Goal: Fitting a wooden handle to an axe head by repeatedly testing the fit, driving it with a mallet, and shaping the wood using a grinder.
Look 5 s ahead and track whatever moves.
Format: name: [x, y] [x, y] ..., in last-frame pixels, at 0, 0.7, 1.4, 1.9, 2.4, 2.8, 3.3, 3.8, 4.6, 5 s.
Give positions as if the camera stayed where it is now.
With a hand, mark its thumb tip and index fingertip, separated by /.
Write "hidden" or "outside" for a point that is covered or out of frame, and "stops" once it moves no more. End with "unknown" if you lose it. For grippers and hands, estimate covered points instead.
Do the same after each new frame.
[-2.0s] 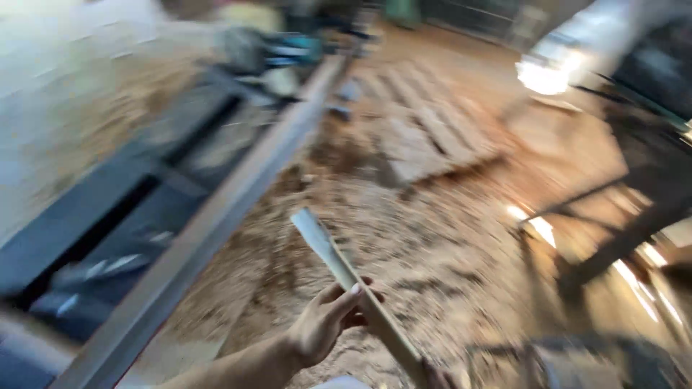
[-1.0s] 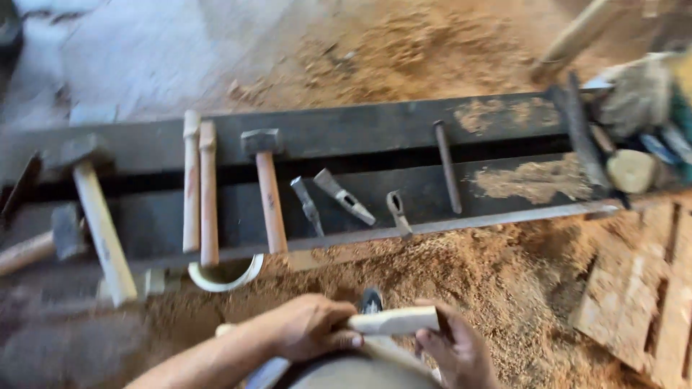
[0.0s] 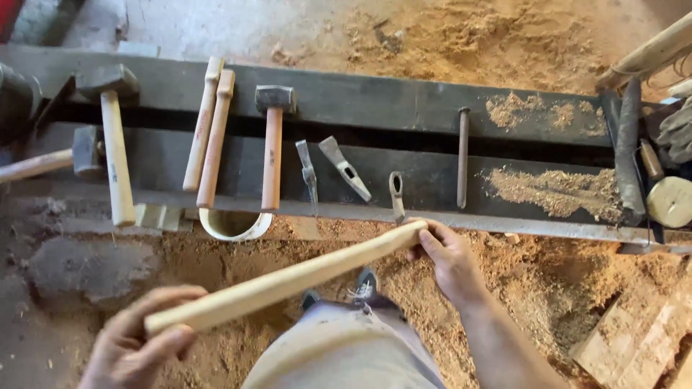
pale wooden axe handle: [290, 279] [404, 147] [477, 118] [491, 103] [492, 105] [490, 87] [467, 87] [456, 79] [464, 88] [467, 78]
left hand: [191, 332]/[202, 298] [406, 167]/[394, 143] [488, 131]/[475, 113] [503, 111]/[487, 103] [506, 112]/[492, 100] [502, 103]/[495, 95] [474, 107]/[474, 85] [489, 77]/[478, 84] [478, 96]/[478, 88] [476, 83]/[469, 79]
right hand: [422, 236]/[405, 229] [421, 202]/[421, 180] [411, 217]/[414, 183] [412, 216]/[415, 182] [406, 221]/[411, 198] [397, 225]/[401, 205] [379, 214]/[380, 198] [405, 186]/[404, 175] [402, 183]/[403, 162] [403, 182]/[402, 162]

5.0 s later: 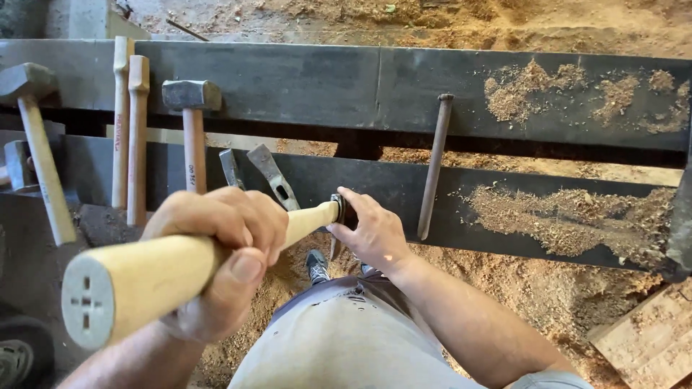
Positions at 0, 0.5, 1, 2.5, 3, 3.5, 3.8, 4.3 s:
pale wooden axe handle: [232, 251] [271, 262] [237, 275] [285, 353] [298, 343] outside outside outside
small steel axe head: [338, 221] [339, 220] [333, 227] [330, 240] [328, 245] [320, 247] [311, 251] [300, 264]
left hand: [256, 253]/[245, 244] [306, 260]/[291, 259] [285, 269]/[266, 265] outside outside outside outside outside
right hand: [331, 224]/[340, 189] [333, 226]/[341, 188] [332, 264]/[328, 260] [311, 297]/[314, 268] [308, 307]/[313, 273] [304, 304]/[308, 260] [294, 304]/[301, 266] [276, 324]/[289, 297]

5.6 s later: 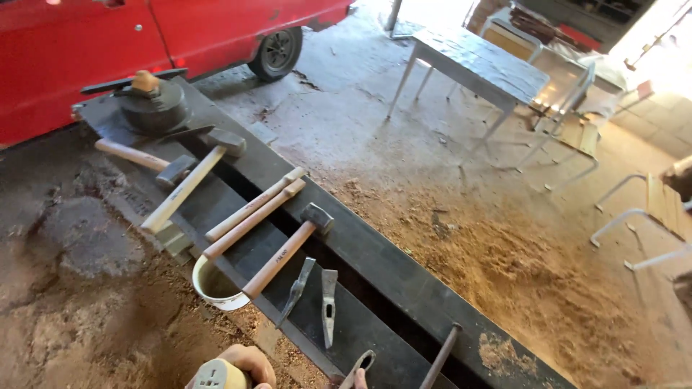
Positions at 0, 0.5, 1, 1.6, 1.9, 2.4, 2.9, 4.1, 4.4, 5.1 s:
pale wooden axe handle: [232, 378] outside outside outside outside outside outside hidden hidden hidden
left hand: [258, 380]/[271, 380] outside outside outside outside outside outside unknown

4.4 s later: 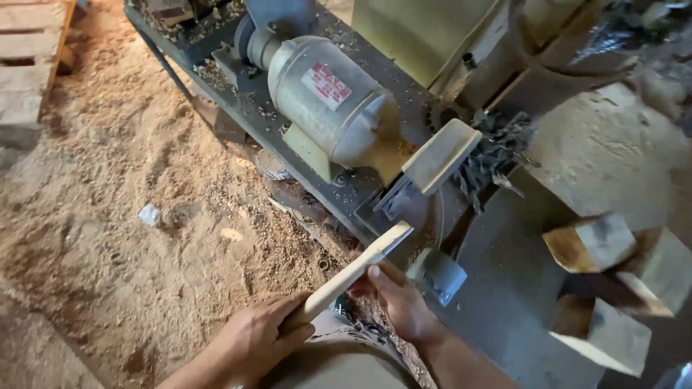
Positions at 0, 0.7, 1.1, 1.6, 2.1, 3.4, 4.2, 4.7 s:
pale wooden axe handle: [335, 287] [343, 259] [351, 252] [353, 251] [355, 250] [351, 253] stops
left hand: [310, 332]/[308, 296] [323, 298]/[320, 299] [325, 295]/[320, 290] [326, 296]/[319, 279] [323, 293]/[322, 292] [325, 301]/[317, 276] [323, 300]/[313, 279] [322, 295]/[316, 282]
right hand: [372, 269]/[349, 258] [373, 230]/[351, 240] [380, 226]/[354, 234] [383, 223]/[358, 244] [383, 224]/[363, 241] [383, 228]/[353, 230] [383, 229]/[357, 246] [383, 227]/[359, 246]

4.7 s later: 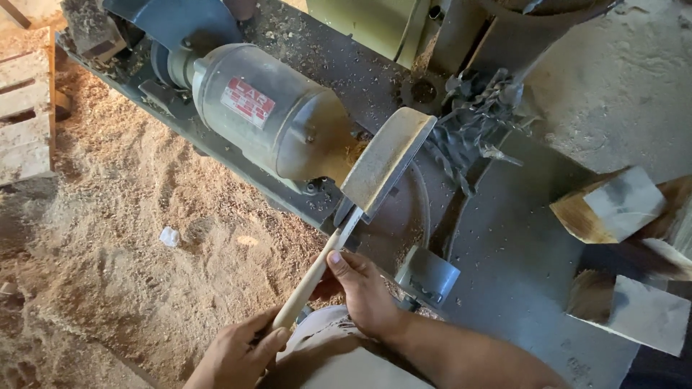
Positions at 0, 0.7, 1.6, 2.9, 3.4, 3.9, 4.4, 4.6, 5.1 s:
pale wooden axe handle: [309, 282] [309, 284] [309, 283] [297, 303] [303, 294] [298, 298] [307, 285] [303, 289] [301, 291]
left hand: [286, 331]/[287, 312] [289, 340]/[283, 312] [289, 338]/[286, 316] [281, 338]/[309, 316] [287, 341]/[291, 308] [280, 335]/[301, 320] [291, 341]/[293, 323] [287, 335]/[294, 310] [280, 335]/[290, 317]
right hand: [331, 254]/[313, 276] [331, 257]/[311, 277] [331, 254]/[313, 279] [326, 259]/[310, 273] [326, 257]/[305, 266] [322, 257]/[317, 276] [327, 257]/[305, 259] [323, 256]/[303, 264] [316, 259]/[302, 276]

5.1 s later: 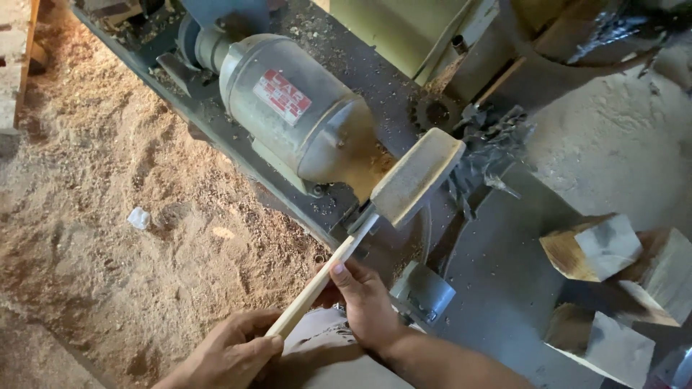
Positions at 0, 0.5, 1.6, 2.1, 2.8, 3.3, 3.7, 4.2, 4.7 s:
left hand: [282, 338]/[289, 320] [285, 340]/[288, 317] [279, 335]/[297, 330] [290, 346]/[289, 318] [290, 340]/[284, 318] [289, 332]/[296, 347] [289, 342]/[285, 316] [288, 338]/[299, 330] [280, 335]/[291, 341]
right hand: [334, 264]/[315, 280] [340, 265]/[314, 271] [334, 265]/[324, 287] [343, 265]/[319, 277] [340, 260]/[315, 275] [337, 262]/[320, 284] [342, 264]/[315, 267] [340, 264]/[314, 273] [335, 266]/[325, 288]

